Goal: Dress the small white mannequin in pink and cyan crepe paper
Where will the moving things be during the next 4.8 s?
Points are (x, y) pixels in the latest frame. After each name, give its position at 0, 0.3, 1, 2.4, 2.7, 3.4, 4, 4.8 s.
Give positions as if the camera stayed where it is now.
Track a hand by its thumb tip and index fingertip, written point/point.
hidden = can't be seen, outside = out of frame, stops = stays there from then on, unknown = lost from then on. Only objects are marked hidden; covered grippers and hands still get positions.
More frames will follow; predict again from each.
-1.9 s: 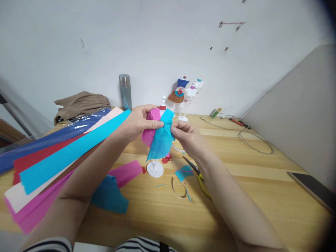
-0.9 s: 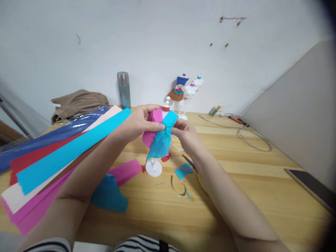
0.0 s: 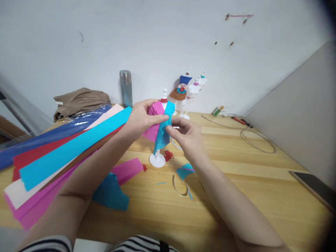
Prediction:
pink crepe paper piece: (154, 120) (156, 121) (158, 123) stops
left hand: (172, 118)/(165, 109) (172, 119)/(168, 108) (172, 119)/(170, 98) (160, 123)/(155, 122) unknown

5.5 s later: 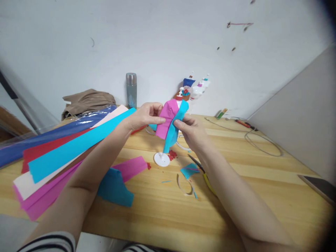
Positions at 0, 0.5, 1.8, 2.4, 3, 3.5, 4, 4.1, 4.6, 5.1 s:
small white mannequin with red collar: (172, 127) (172, 127) (173, 127) (177, 122) (175, 125) (174, 126) (173, 123) (173, 123) (174, 122) (176, 121)
pink crepe paper piece: (166, 119) (167, 119) (169, 118) (174, 114) (172, 119) (171, 119) (170, 117) (170, 117) (172, 116) (174, 112)
cyan crepe paper piece: (174, 127) (175, 127) (177, 126) (182, 123) (179, 125) (177, 126) (176, 125) (176, 125) (177, 123) (180, 122)
left hand: (169, 122)/(165, 118) (169, 122)/(163, 117) (167, 117)/(162, 124) (176, 111)/(171, 116) (174, 112)/(167, 119) (172, 114)/(170, 119) (176, 116)/(173, 117) (173, 117)/(173, 118) (168, 111)/(167, 114) (174, 116)/(171, 119)
right hand: (170, 121)/(170, 120) (171, 122)/(171, 121) (173, 121)/(173, 120) (182, 117)/(178, 116) (177, 120)/(176, 122) (172, 123)/(174, 123) (170, 124)/(172, 122) (170, 123)/(173, 123) (173, 122)/(175, 120) (177, 118)/(178, 118)

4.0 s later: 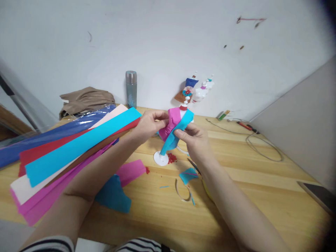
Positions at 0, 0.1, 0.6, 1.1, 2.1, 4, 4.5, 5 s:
pink crepe paper piece: (171, 123) (170, 123) (172, 121) (175, 118) (175, 120) stops
left hand: (176, 123)/(173, 122) (174, 123)/(173, 124) (169, 116)/(167, 119) (175, 122)/(172, 125) (174, 126)/(168, 127) (176, 120)/(166, 126) (174, 123)/(168, 124) (174, 124)/(171, 122)
right hand: (170, 131)/(173, 128) (170, 130)/(174, 130) (173, 128)/(176, 126) (178, 125)/(179, 124) (173, 128)/(176, 126) (176, 126)/(179, 127) stops

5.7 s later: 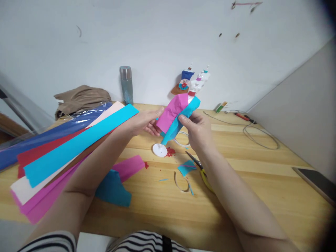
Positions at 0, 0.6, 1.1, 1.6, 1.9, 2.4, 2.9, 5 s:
pink crepe paper piece: (171, 113) (171, 112) (171, 111) (170, 111) (171, 111) (169, 111) (167, 115) (165, 117)
left hand: (168, 109)/(165, 124) (160, 112)/(156, 113) (169, 128)/(163, 128) (168, 126)/(163, 131) (166, 123)/(159, 128) (174, 118)/(171, 104) (164, 113)/(167, 116) (167, 115)/(162, 116)
right hand: (176, 116)/(178, 116) (176, 116)/(177, 117) (174, 116)/(176, 117) (174, 117)/(176, 117) (174, 117)/(177, 119) (173, 117)/(175, 119) (169, 121)/(174, 123) (169, 121)/(172, 122)

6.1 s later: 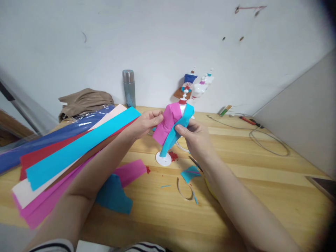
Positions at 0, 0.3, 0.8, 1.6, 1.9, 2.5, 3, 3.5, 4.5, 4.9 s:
pink crepe paper piece: (167, 122) (167, 123) (167, 123) (170, 121) (168, 122) (167, 121) (163, 126) (162, 125) (162, 128) (161, 128)
left hand: (165, 116)/(167, 122) (167, 117)/(165, 121) (170, 117)/(166, 122) (169, 117)/(174, 124) (164, 109)/(167, 108) (166, 110)/(164, 115) (166, 109)/(162, 114) (166, 107)/(162, 113) (174, 108)/(181, 104) (172, 111)/(178, 106)

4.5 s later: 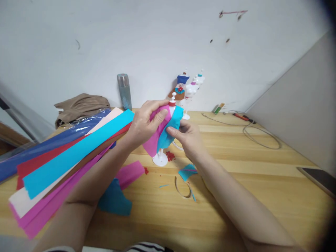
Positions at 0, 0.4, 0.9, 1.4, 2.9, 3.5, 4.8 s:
pink crepe paper piece: (156, 130) (155, 129) (155, 130) (155, 130) (148, 129) (148, 129) (151, 128)
cyan crepe paper piece: (171, 130) (170, 130) (170, 130) (169, 131) (163, 132) (163, 132) (165, 128)
left hand: (166, 110)/(173, 105) (165, 112)/(170, 108) (171, 114)/(173, 106) (175, 123)/(170, 100) (164, 131)/(166, 108) (164, 132)/(166, 108) (168, 125)/(168, 105)

